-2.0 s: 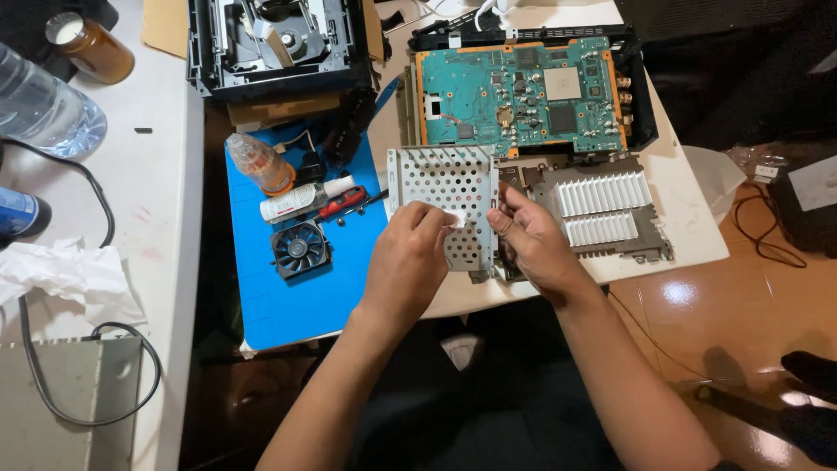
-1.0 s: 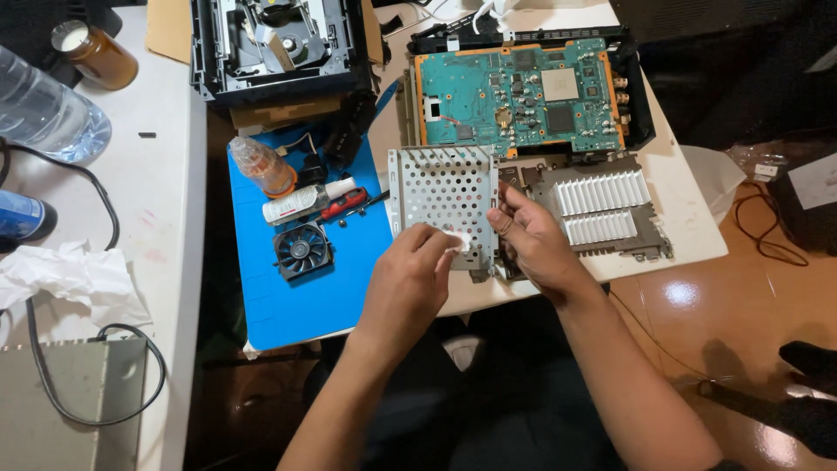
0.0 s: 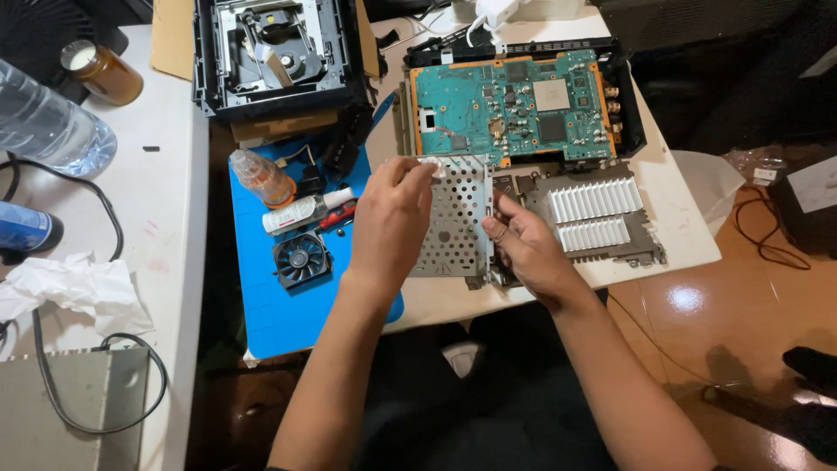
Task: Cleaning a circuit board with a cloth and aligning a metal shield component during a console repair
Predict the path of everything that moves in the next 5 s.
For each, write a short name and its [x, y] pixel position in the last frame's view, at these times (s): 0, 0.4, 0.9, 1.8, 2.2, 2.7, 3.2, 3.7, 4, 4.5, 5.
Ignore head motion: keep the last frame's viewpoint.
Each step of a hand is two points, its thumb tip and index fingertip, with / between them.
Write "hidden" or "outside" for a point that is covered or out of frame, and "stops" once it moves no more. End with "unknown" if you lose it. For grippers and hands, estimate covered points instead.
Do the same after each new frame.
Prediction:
small white cleaning cloth: [434, 169] [434, 195] [434, 163] [416, 213] [415, 248] [420, 270] [437, 272] [468, 260] [464, 250] [477, 161] [481, 199]
left hand: [426, 180]/[434, 168] [427, 206]/[432, 195] [425, 174]/[434, 164] [413, 222]/[417, 216] [410, 258]/[416, 255] [411, 283]/[416, 281] [430, 281]/[435, 278] [460, 269]/[474, 259] [457, 262]/[470, 248] [466, 174]/[476, 159] [471, 209]/[484, 199]
right hand: [473, 218]/[470, 180] [479, 217]/[472, 180] [476, 215]/[473, 178] [481, 221]/[481, 185] [487, 224]/[486, 191] [486, 224]/[487, 193] [488, 220]/[485, 189] [486, 223]/[482, 191] [486, 221]/[480, 189] [471, 220]/[474, 179] [477, 224]/[477, 185]

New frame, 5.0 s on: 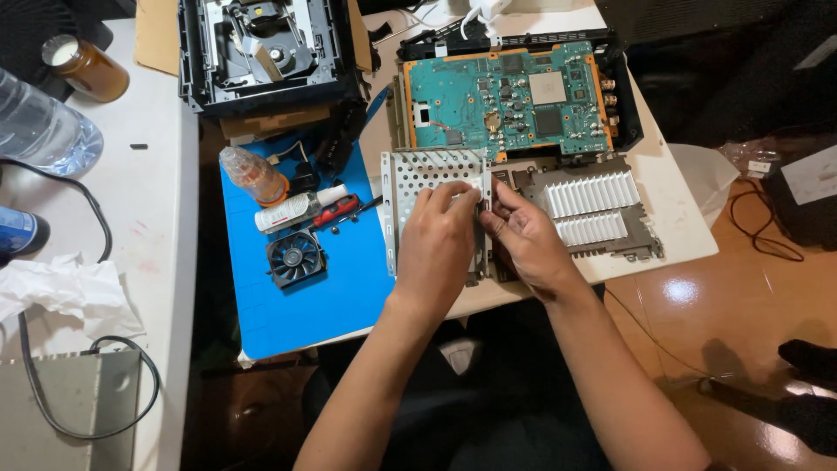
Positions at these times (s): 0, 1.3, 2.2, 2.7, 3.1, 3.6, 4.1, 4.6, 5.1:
small white cleaning cloth: [476, 196] [465, 243] [471, 223] [468, 269] [452, 230] [472, 171] [467, 238] [458, 270] [462, 157]
left hand: [466, 207]/[479, 196] [456, 253]/[472, 252] [456, 239]/[471, 226] [452, 285]/[470, 276] [438, 241]/[456, 231] [461, 185]/[472, 171] [458, 256]/[473, 245] [448, 276]/[464, 272] [452, 172]/[462, 156]
right hand: [472, 222]/[472, 182] [476, 217]/[479, 177] [483, 220]/[484, 183] [476, 220]/[477, 182] [479, 221]/[483, 181] [479, 211]/[481, 179] [485, 215]/[491, 181] [486, 214]/[492, 180] [480, 215]/[482, 177]

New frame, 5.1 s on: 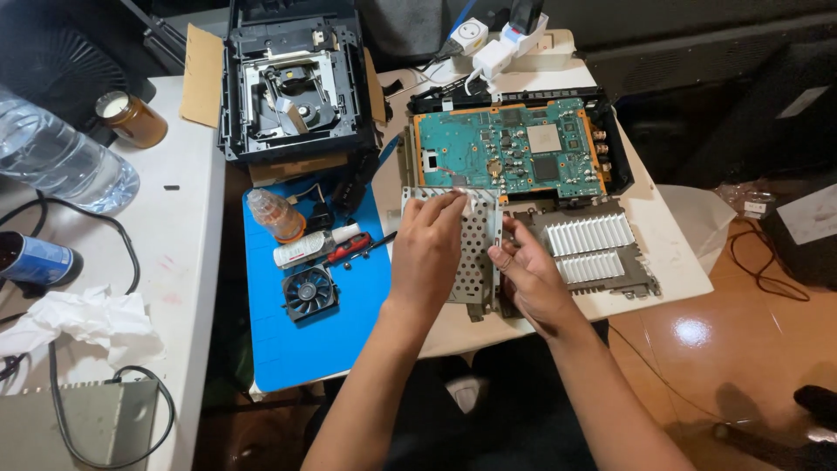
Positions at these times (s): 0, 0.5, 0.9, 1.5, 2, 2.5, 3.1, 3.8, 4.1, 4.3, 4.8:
small white cleaning cloth: [467, 200] [454, 253] [456, 271] [460, 299] [467, 277] [458, 289] [463, 280] [459, 298] [443, 285] [432, 236] [444, 199]
left hand: [458, 214]/[467, 199] [446, 271]/[456, 254] [450, 283]/[460, 271] [450, 305]/[461, 306] [450, 284]/[466, 271] [452, 295]/[464, 283] [454, 291]/[468, 265] [458, 296]/[465, 291] [445, 283]/[457, 275] [430, 234]/[442, 227] [442, 204]/[445, 197]

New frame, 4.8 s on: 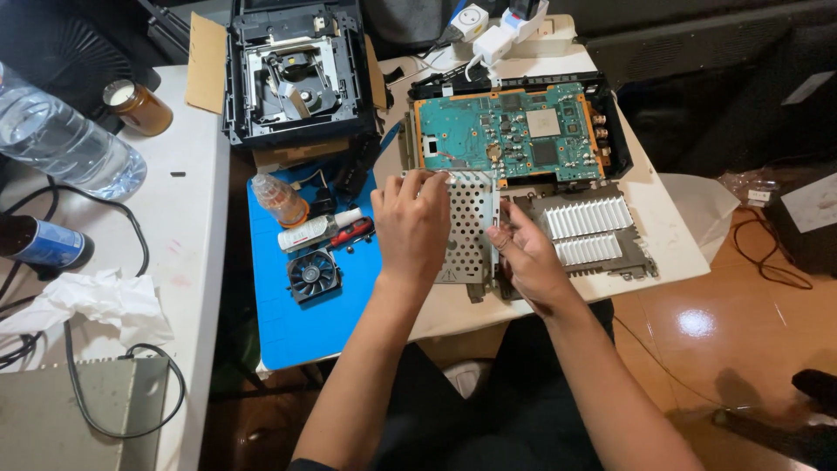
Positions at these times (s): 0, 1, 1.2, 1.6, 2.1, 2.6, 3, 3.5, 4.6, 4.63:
small white cleaning cloth: [443, 181] [413, 189] [427, 181] [426, 190] [428, 187] [430, 206] [426, 232] [427, 266] [420, 278] [420, 281]
left hand: [441, 186]/[444, 179] [418, 184]/[421, 175] [421, 188]/[423, 177] [420, 198]/[423, 188] [419, 192]/[427, 184] [423, 213]/[432, 205] [421, 240]/[426, 231] [420, 274]/[428, 268] [414, 287]/[414, 282] [414, 290]/[414, 285]

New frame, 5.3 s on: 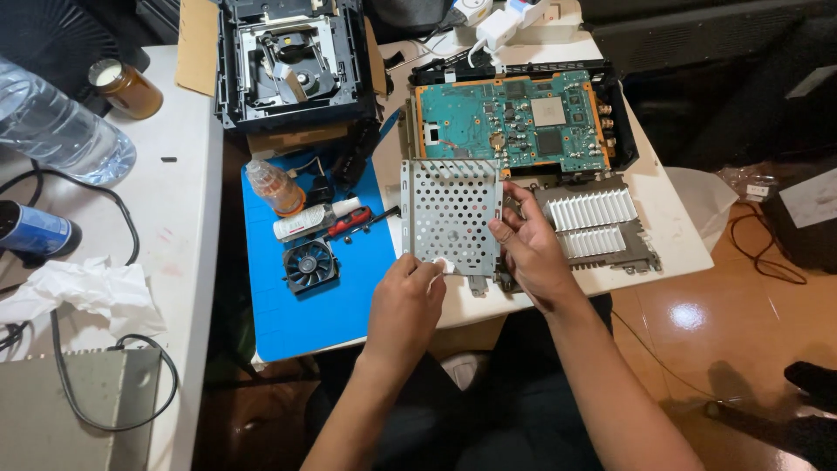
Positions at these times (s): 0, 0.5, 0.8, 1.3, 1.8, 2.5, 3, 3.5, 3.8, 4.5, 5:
perforated metal shield: [451, 217] [451, 216] [453, 214] [450, 217] [446, 247] [460, 253] [476, 246] [483, 243] [484, 246] [472, 244] [473, 242]
small white cleaning cloth: [442, 267] [412, 184] [425, 166] [415, 219] [416, 230] [395, 240] [418, 211] [431, 242] [435, 272] [398, 282] [432, 190]
left hand: [436, 277]/[440, 269] [415, 190]/[413, 181] [425, 172]/[423, 164] [426, 214]/[424, 208] [424, 236]/[429, 228] [399, 246]/[406, 240] [420, 213]/[422, 206] [431, 241]/[438, 237] [433, 270]/[441, 271] [401, 253]/[409, 248] [423, 195]/[434, 186]
right hand: [486, 221]/[494, 184] [489, 221]/[491, 190] [485, 221]/[488, 187] [488, 224]/[493, 187] [465, 264]/[476, 210] [471, 251]/[480, 214] [493, 230]/[490, 219] [516, 227]/[516, 219] [504, 222]/[502, 215] [484, 233]/[487, 224] [485, 233]/[488, 218]

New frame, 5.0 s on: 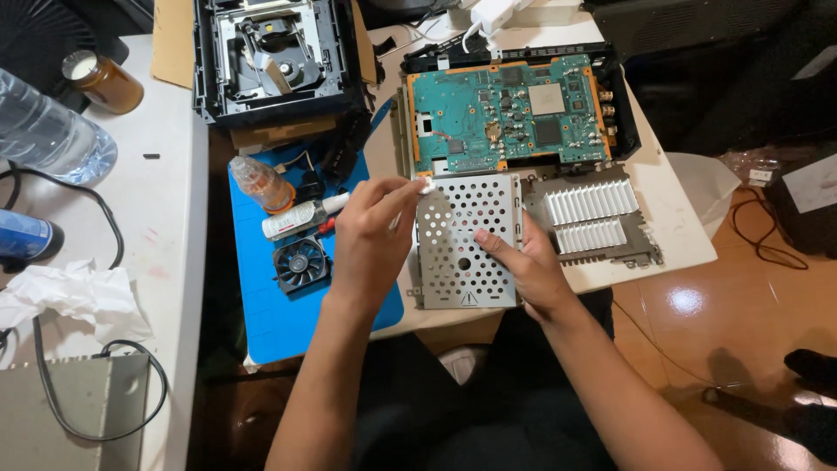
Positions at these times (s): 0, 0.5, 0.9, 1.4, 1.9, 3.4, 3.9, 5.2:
perforated metal shield: [467, 241] [470, 240] [467, 238] [476, 225] [477, 227] [473, 217] [463, 214] [464, 214]
small white cleaning cloth: [422, 188] [434, 236] [421, 229] [430, 237] [425, 282] [445, 271] [435, 264] [432, 266]
left hand: [413, 193]/[424, 184] [417, 239]/[432, 231] [406, 228]/[423, 225] [412, 243]/[429, 235] [405, 283]/[423, 280] [436, 278]/[443, 268] [433, 273]/[439, 262] [432, 269]/[437, 257]
right hand: [478, 231]/[482, 215] [479, 230]/[483, 214] [480, 225]/[486, 211] [492, 209]/[492, 195] [493, 211]/[496, 197] [516, 217]/[517, 175] [506, 213]/[516, 176] [498, 216]/[503, 173]

